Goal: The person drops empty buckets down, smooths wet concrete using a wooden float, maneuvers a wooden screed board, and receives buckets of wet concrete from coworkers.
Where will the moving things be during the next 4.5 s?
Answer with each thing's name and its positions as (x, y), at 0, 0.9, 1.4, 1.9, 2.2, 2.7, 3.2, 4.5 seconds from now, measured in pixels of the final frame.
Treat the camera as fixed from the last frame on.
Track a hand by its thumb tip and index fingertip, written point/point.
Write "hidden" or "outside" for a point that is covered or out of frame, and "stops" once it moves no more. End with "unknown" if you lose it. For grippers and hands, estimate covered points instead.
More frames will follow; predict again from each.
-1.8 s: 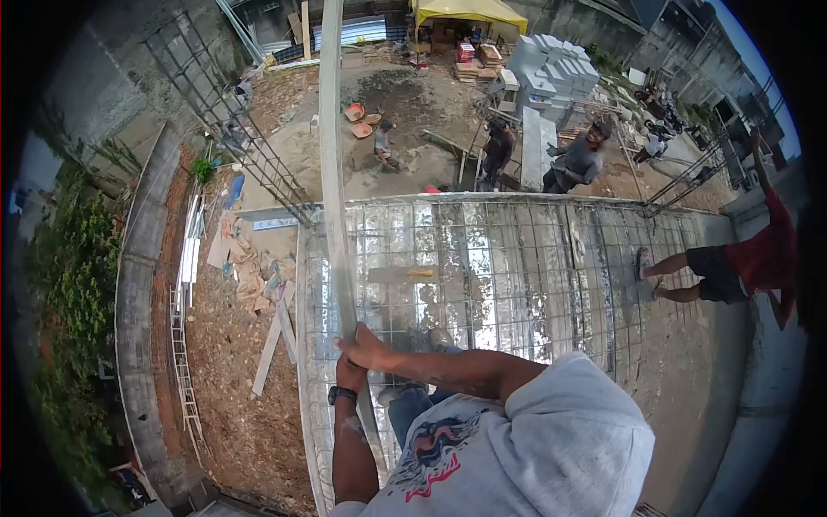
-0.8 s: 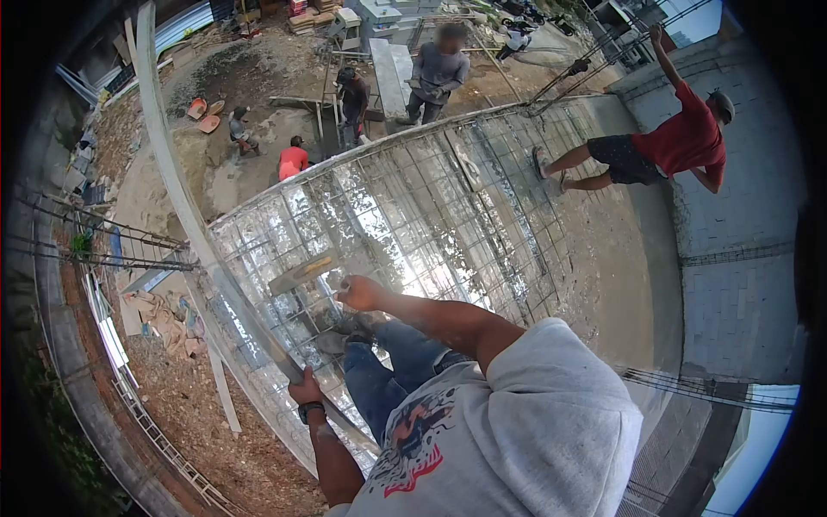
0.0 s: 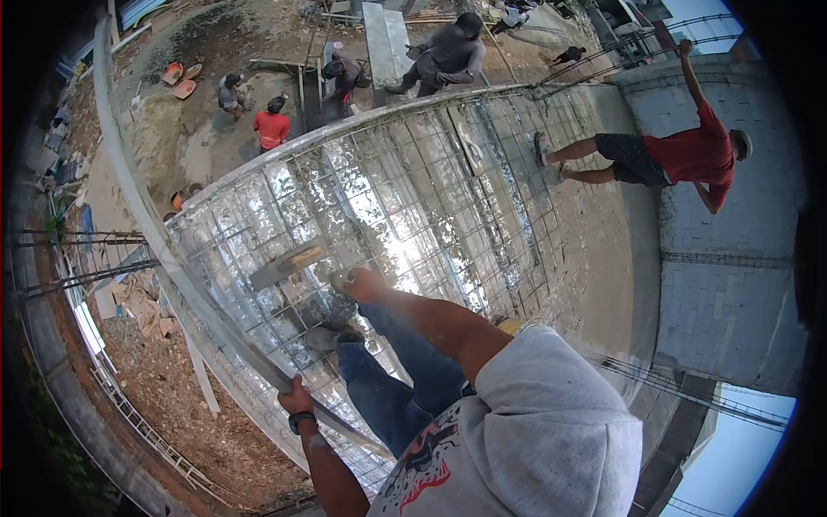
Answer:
long wooden screed board: (207, 310) (289, 338) (309, 327) (297, 290) (304, 299) (306, 303) (313, 331) (313, 331)
wooden hand float: (288, 264) (288, 264) (281, 268) (255, 218) (213, 188) (215, 195) (261, 285) (304, 333)
left hand: (297, 374)/(297, 381) (326, 353)/(323, 359) (316, 355)/(308, 362) (291, 327)/(277, 329) (283, 312)/(276, 317) (278, 310)/(265, 320) (332, 298)/(330, 317) (375, 334)/(377, 338)
right hand: (340, 286)/(352, 280) (321, 264)/(324, 248) (307, 267)/(307, 259) (276, 224)/(279, 216) (222, 188)/(230, 181) (226, 198)/(234, 190) (276, 285)/(275, 275) (312, 333)/(316, 323)

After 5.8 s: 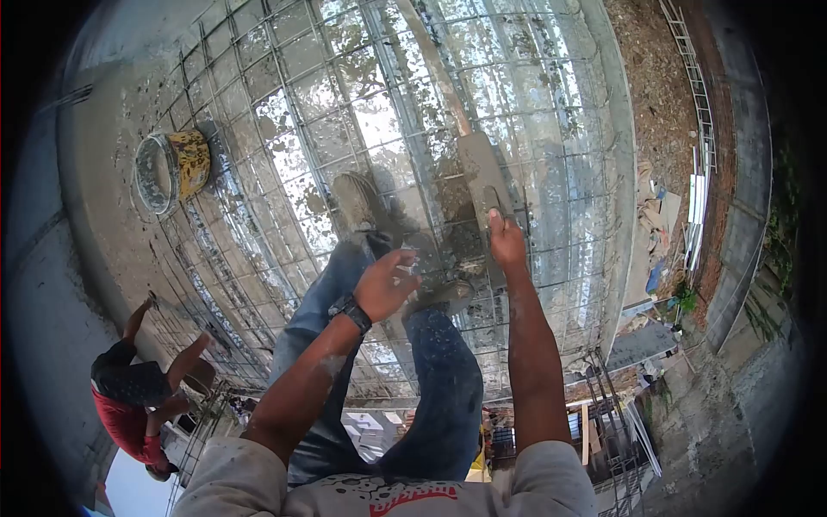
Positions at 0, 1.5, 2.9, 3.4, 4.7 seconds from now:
long wooden screed board: (455, 110) (455, 110) (455, 110) (455, 110) (429, 232)
wooden hand float: (487, 187) outside hidden (534, 15) (573, 73)
left hand: (417, 280)/(411, 255) outside outside outside unknown
right hand: (495, 213)/(500, 232) outside unknown

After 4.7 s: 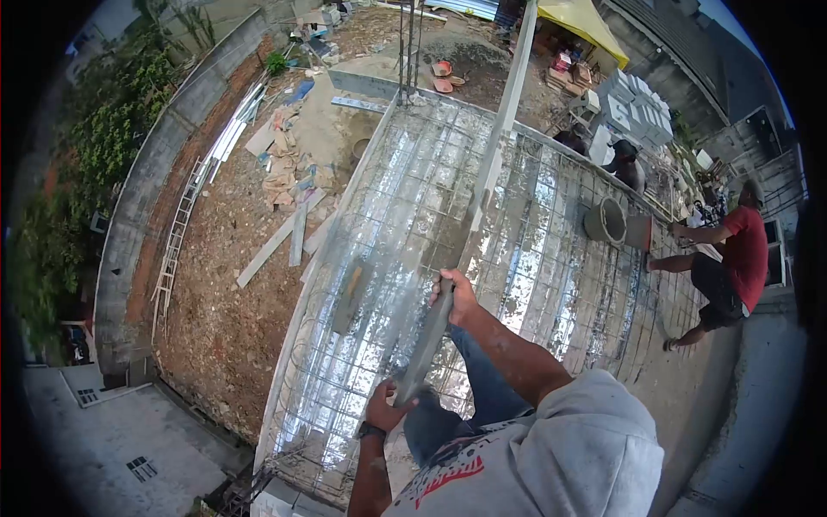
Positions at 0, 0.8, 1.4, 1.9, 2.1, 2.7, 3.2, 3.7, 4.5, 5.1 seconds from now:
long wooden screed board: (463, 258) (709, 337) (698, 423) (600, 459) (589, 462) (593, 490) (640, 452) (664, 444) (630, 479) (576, 486)
left hand: (416, 403)/(391, 381) (546, 407)/(533, 395) (564, 388)/(572, 365) (511, 372)/(522, 347) (514, 377)/(526, 355) (572, 448)/(583, 434) (601, 474)/(604, 472) (663, 417)/(676, 412) (583, 307)/(582, 292) (583, 325)/(580, 312)
right hand: (443, 271)/(439, 279) (695, 346)/(668, 314) (680, 413)/(674, 394) (571, 447)/(562, 452) (559, 451)/(574, 456) (547, 492)/(551, 494) (549, 504)/(547, 513) (579, 481)/(568, 494) (570, 483)/(552, 489) (524, 485)/(504, 492)

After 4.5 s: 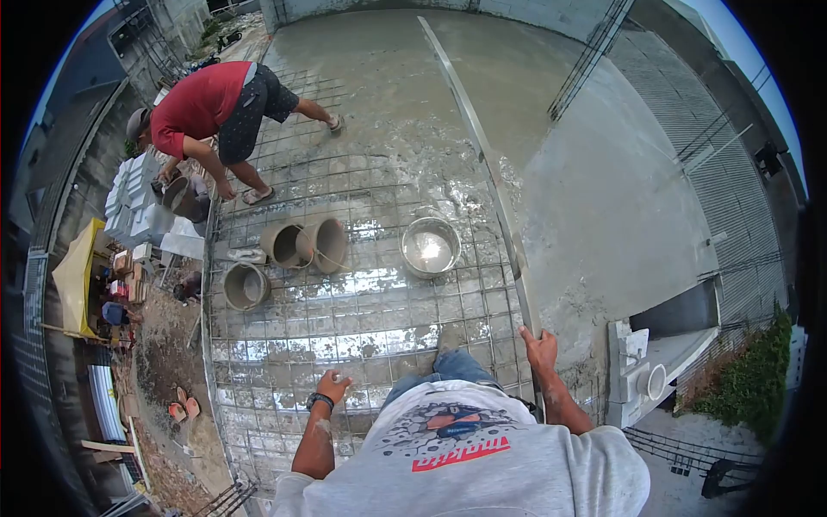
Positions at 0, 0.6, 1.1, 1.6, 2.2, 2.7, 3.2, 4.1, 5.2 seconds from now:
long wooden screed board: (509, 233) (524, 281) (514, 269) (503, 270) (464, 333) (465, 294) (357, 450) stops
cement-coated bucket with orange rim: (323, 244) (323, 244) (323, 244) (323, 244) (323, 244) (323, 244) (323, 244) (276, 233) (274, 343)
cement-coated bucket: (283, 244) (283, 244) (283, 244) (283, 244) (283, 244) (283, 244) (283, 244) (260, 245) (272, 341)
cement-coated bucket with orange patches: hidden hidden hidden hidden (307, 238) (307, 238) (307, 238) (307, 238) (223, 275)
left hand: (351, 379)/(336, 372) (365, 363)/(353, 361) (388, 345)/(372, 345) (410, 339)/(394, 337) (420, 343)/(415, 340) (420, 324)/(414, 321) (303, 322)/(296, 324) (259, 252)/(255, 254) (247, 352)/(249, 353)
right hand: (524, 331)/(533, 339) (533, 355)/(542, 360) (540, 368)/(550, 375) (530, 355)/(540, 364) (476, 376)/(484, 377) (475, 331)/(484, 332) (338, 258)/(345, 255) (254, 238)/(257, 235) (225, 297)/(226, 290)

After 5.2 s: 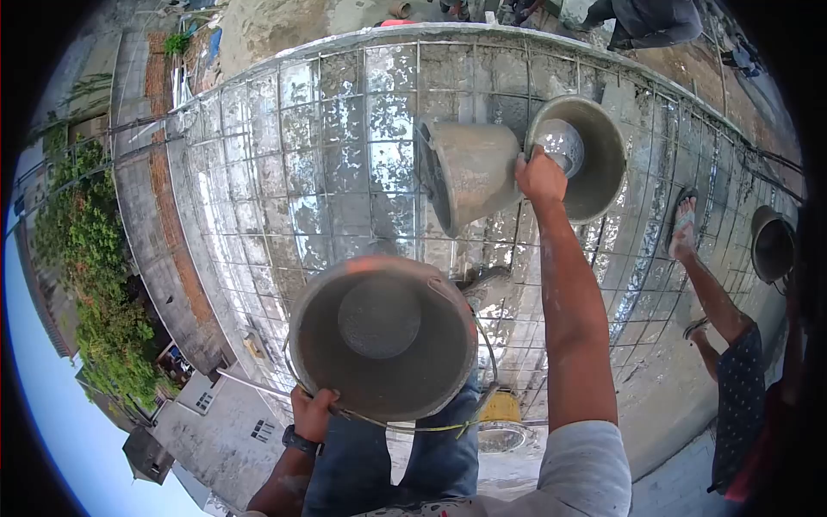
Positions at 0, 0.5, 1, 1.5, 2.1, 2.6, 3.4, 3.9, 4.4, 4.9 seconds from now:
cement-coated bucket with orange rim: (382, 336) (326, 207) (283, 208) (266, 218) (264, 224) (285, 210) (308, 225) (261, 213) (261, 205) hidden
cement-coated bucket: (382, 346) (309, 219) (263, 220) (251, 224) (251, 233) (276, 204) (282, 221) (245, 211) (242, 207) hidden
cement-coated bucket: (468, 174) (468, 174) (468, 174) (459, 175) (289, 232) (295, 270) (347, 265) (277, 265) (261, 214) hidden
cement-coated bucket with orange patches: (576, 158) (527, 126) (292, 190) (303, 202) (269, 209) (299, 220) (321, 229) (265, 220) (256, 210) hidden
cement-stained orange bucket: hidden hidden (353, 187) (353, 187) (353, 187) (557, 200) (385, 196) (253, 239) (196, 272) (236, 255)
left hand: (332, 391)/(334, 386) (281, 242)/(279, 238) (227, 233)/(251, 229) (249, 225)/(246, 226) (231, 255)/(248, 248) (210, 302)/(230, 283) (285, 283)/(274, 283) (220, 282)/(219, 289) (198, 271)/(226, 254) (227, 272)/(245, 256)
right hand: (518, 159)/(536, 156) (546, 169)/(572, 149) (256, 251)/(260, 227) (439, 190)/(457, 160) (273, 193)/(282, 171) (552, 213)/(564, 232) (375, 233)/(391, 220) (228, 309)/(240, 302) (196, 298)/(206, 285) (247, 317)/(241, 304)

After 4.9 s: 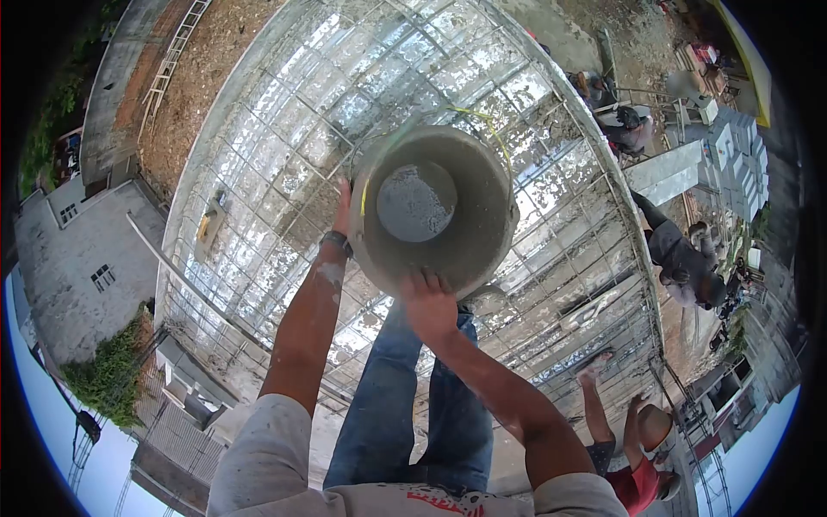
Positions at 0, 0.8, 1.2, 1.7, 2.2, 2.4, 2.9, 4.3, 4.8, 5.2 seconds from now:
cement-coated bucket with orange rim: hidden hidden (533, 131) (682, 160) hidden hidden hidden hidden hidden hidden
cement-coated bucket: hidden hidden (508, 130) (659, 121) hidden hidden hidden hidden hidden hidden
cement-coated bucket: hidden hidden (562, 134) (711, 179) hidden hidden hidden hidden hidden hidden
cement-coated bucket with orange patches: hidden hidden (541, 134) (690, 171) hidden hidden hidden hidden hidden hidden
cement-stained orange bucket: (433, 211) (474, 170) (585, 148) (712, 194) hidden hidden hidden hidden hidden hidden
cement-coated bucket: hidden hidden hidden (534, 334) (534, 334) (534, 334) (534, 334) (534, 334) (540, 331) (586, 271)
left hand: (344, 180)/(374, 179) (390, 181)/(404, 186) (535, 151)/(508, 155) (701, 141)/(661, 137) unknown
right hand: (410, 290)/(409, 270) (426, 218)/(439, 197) (551, 177)/(561, 184) (686, 192)/(686, 203) unknown

